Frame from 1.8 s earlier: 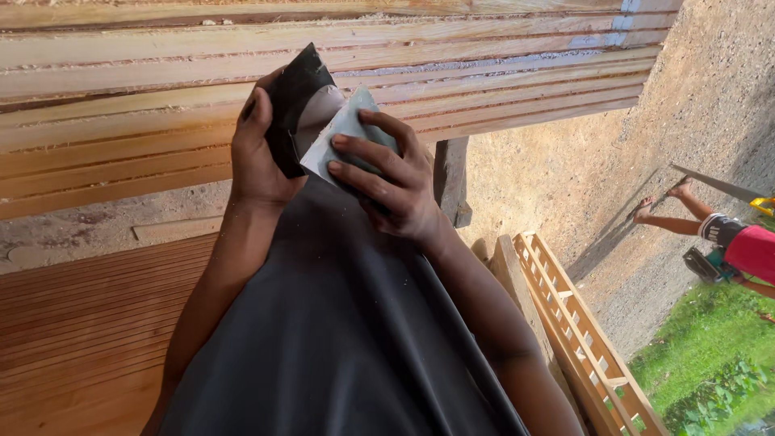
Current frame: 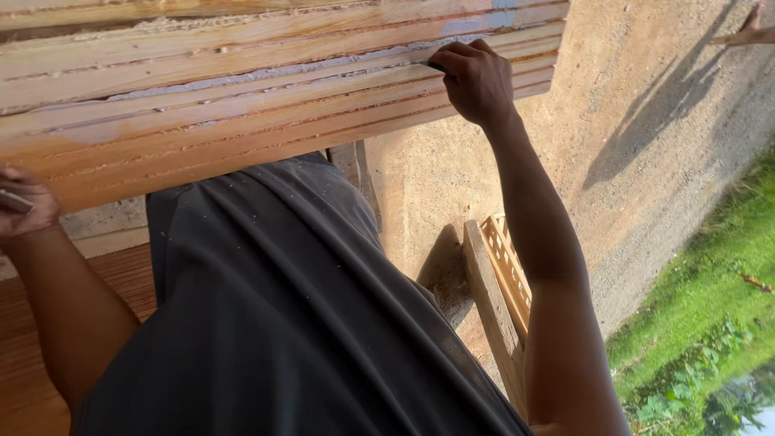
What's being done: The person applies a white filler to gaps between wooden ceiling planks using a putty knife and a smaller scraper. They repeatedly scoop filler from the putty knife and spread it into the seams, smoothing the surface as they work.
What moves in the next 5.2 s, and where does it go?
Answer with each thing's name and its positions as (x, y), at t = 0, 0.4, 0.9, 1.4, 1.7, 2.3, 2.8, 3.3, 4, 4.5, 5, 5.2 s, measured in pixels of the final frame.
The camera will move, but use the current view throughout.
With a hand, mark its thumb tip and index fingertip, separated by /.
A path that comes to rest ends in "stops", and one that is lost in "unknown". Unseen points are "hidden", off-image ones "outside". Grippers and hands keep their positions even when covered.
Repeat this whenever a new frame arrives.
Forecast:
wide dark putty knife with filler: (12, 200) (3, 174) (9, 177) (12, 176) (17, 173) (15, 163) (10, 161) (28, 153) (194, 146) (82, 168) outside outside
small gray metal scraper: (441, 65) (444, 67) (436, 67) (436, 65) (421, 69) (393, 78) (360, 77) (302, 105) (403, 102) (379, 72) (251, 103) (233, 110)
left hand: outside outside outside outside outside outside outside outside/(11, 126) (134, 112)/(175, 98) outside/(23, 125) outside outside
right hand: (452, 61)/(436, 63) (450, 65)/(433, 63) (449, 65)/(431, 64) (450, 65)/(428, 64) (433, 70)/(414, 68) (409, 75)/(391, 78) (376, 76)/(353, 76) (318, 96)/(294, 96) (396, 97)/(420, 66) (380, 83)/(370, 69) (257, 104)/(238, 94) (236, 111)/(217, 100)

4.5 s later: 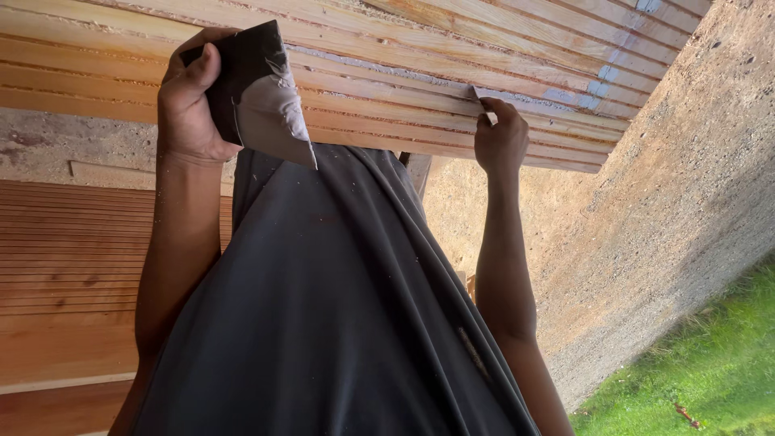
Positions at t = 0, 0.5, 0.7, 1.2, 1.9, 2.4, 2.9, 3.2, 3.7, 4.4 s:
wide dark putty knife with filler: (258, 94) (182, 93) (155, 101) (102, 73) (100, 70) (114, 69) (99, 73) (95, 68) (107, 75) (239, 105)
small gray metal scraper: (482, 104) (382, 92) (368, 93) (345, 79) (319, 74) (218, 53) (374, 111) (349, 102) (332, 100) (371, 138)
left hand: (203, 48)/(233, 43) (121, 40)/(162, 40) (94, 52)/(137, 51) (41, 33)/(81, 20) (49, 30)/(75, 20) (60, 29)/(97, 19) (45, 29)/(84, 22) (39, 24)/(81, 20) (44, 30)/(91, 18) (176, 49)/(249, 30)
right hand: (479, 113)/(475, 99) (387, 95)/(375, 82) (370, 94)/(359, 81) (349, 81)/(337, 72) (316, 77)/(307, 72) (229, 52)/(216, 49) (368, 113)/(357, 105) (345, 100)/(336, 96) (337, 103)/(329, 102) (371, 122)/(342, 84)

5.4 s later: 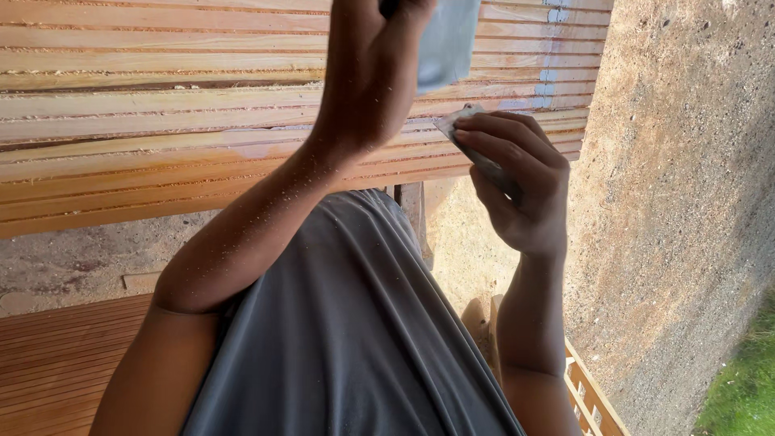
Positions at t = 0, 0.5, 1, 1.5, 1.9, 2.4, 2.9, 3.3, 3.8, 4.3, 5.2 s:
wide dark putty knife with filler: (442, 34) (484, 99) (367, 109) (351, 105) (383, 101) (465, 98) (449, 33) (434, 23) (439, 23) (438, 26) (445, 24)
small gray metal scraper: (478, 148) (540, 124) (409, 112) (409, 120) (475, 126) (490, 167) (557, 125) (559, 120) (570, 116) (583, 120) (601, 112)
left hand: outside/(423, 18) (467, 66)/(487, 50) (330, 81)/(341, 63) (317, 82)/(324, 60) (374, 77)/(379, 66) (455, 77)/(458, 71) outside/(452, 8) outside outside outside outside
right hand: (477, 166)/(468, 136) (521, 158)/(533, 138) (416, 116)/(406, 106) (412, 121)/(405, 113) (468, 130)/(457, 110) (480, 175)/(480, 159) (543, 131)/(547, 120) (544, 127)/(550, 117) (557, 127)/(561, 116) (571, 128)/(574, 116) (598, 117)/(594, 113)

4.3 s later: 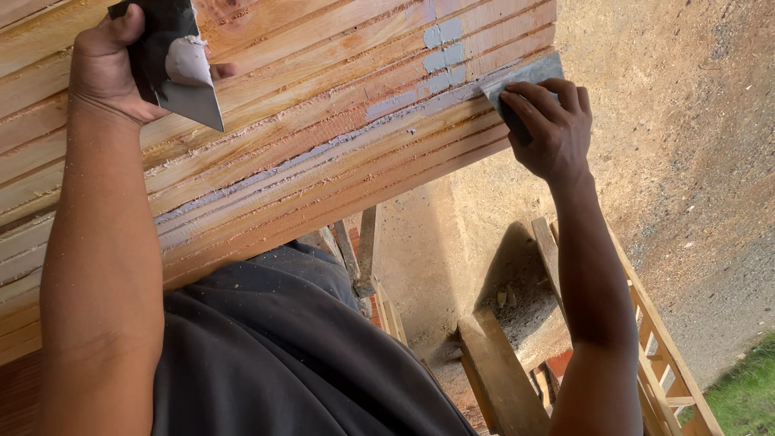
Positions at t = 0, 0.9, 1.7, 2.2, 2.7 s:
small gray metal scraper: (523, 92) (563, 62) (551, 57) (549, 83) (517, 90)
right hand: (507, 106)/(503, 91) (558, 72)/(551, 66) (558, 60)/(545, 67) (544, 99)/(537, 86) (515, 111)/(505, 95)

